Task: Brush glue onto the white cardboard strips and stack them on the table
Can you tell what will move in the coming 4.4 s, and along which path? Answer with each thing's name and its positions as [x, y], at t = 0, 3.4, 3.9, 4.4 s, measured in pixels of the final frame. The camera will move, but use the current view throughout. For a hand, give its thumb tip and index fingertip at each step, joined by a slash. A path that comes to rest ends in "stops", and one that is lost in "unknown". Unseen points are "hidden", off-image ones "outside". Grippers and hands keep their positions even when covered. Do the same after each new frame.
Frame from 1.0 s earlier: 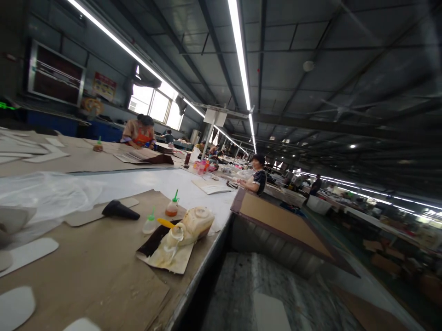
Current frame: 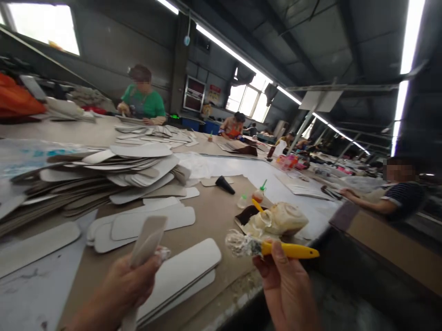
yellow-handled glue brush: [273, 248] hidden hidden [276, 280]
small bunch of white cardboard strips: [143, 255] [200, 260] [201, 253] [214, 269]
left hand: [172, 248]/[167, 263] [206, 264]/[216, 258] [192, 259]/[200, 250] [211, 270]/[218, 280]

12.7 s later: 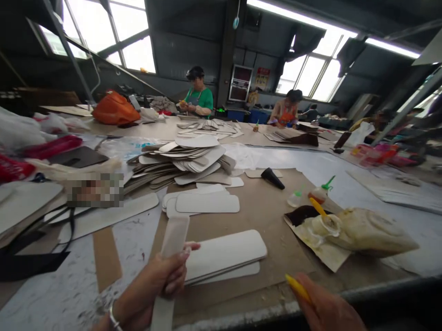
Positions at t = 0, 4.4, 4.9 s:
yellow-handled glue brush: [300, 291] [354, 219] [367, 231]
right hand: [291, 291]/[290, 293] [344, 211]/[348, 212] [360, 222]/[360, 230]

